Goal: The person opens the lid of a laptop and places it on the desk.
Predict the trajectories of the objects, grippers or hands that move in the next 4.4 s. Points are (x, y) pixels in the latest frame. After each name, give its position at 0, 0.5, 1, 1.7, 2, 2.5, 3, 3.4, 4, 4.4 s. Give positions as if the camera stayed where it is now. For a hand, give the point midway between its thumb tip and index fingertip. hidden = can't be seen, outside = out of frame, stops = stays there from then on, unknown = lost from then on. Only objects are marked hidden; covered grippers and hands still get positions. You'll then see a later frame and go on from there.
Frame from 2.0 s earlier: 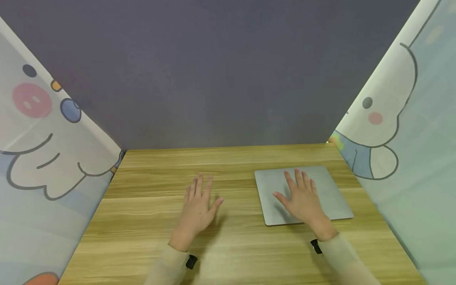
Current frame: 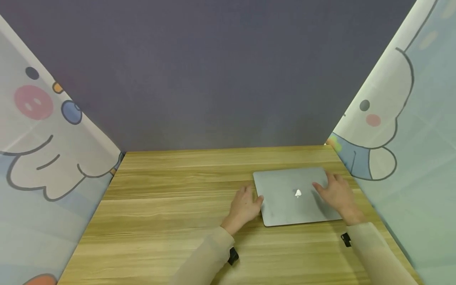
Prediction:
silver laptop: (301, 196) (301, 196) (301, 196) (300, 196) (300, 195) (299, 194) (295, 192) (289, 189) (269, 188) (253, 187)
left hand: (258, 193) (262, 195) (263, 197) (264, 205) (260, 201) (261, 198) (256, 193) (250, 190) (227, 190) (211, 191)
right hand: (324, 178) (330, 182) (333, 188) (333, 199) (334, 195) (339, 195) (338, 196) (333, 193) (311, 189) (295, 186)

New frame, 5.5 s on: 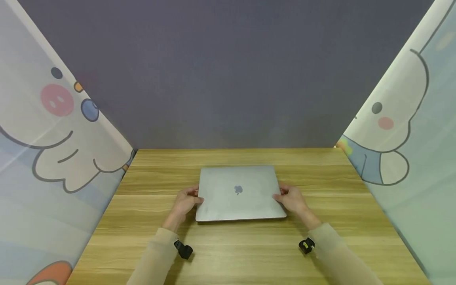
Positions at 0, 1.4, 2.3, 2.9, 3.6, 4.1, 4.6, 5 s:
left hand: (199, 197) (204, 199) (204, 208) (207, 211) (207, 211) (205, 212) stops
right hand: (277, 195) (281, 200) (277, 203) (254, 214) (248, 217) (249, 216) (249, 215) (249, 212)

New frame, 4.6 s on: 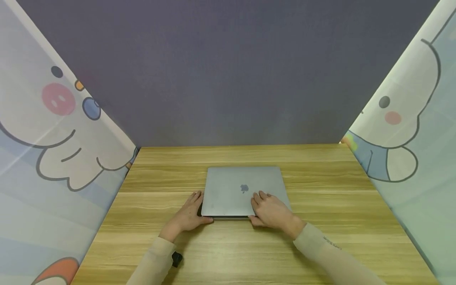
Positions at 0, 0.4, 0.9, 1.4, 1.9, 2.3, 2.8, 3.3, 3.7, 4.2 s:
silver laptop: (245, 192) (245, 192) (246, 192) (246, 191) (246, 190) (245, 189) (245, 187) (246, 184) (246, 181) (246, 177)
right hand: (252, 212) (252, 210) (253, 209) (253, 198) (251, 184) (251, 176) (251, 163) (250, 151) (251, 145) (249, 139)

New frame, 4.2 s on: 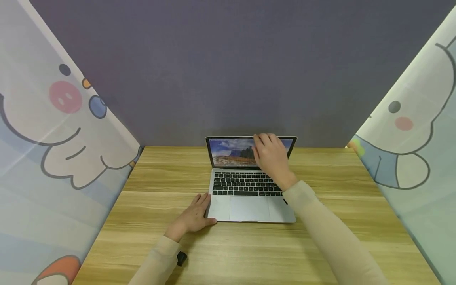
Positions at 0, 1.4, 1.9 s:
right hand: (254, 141) (252, 130) (251, 129)

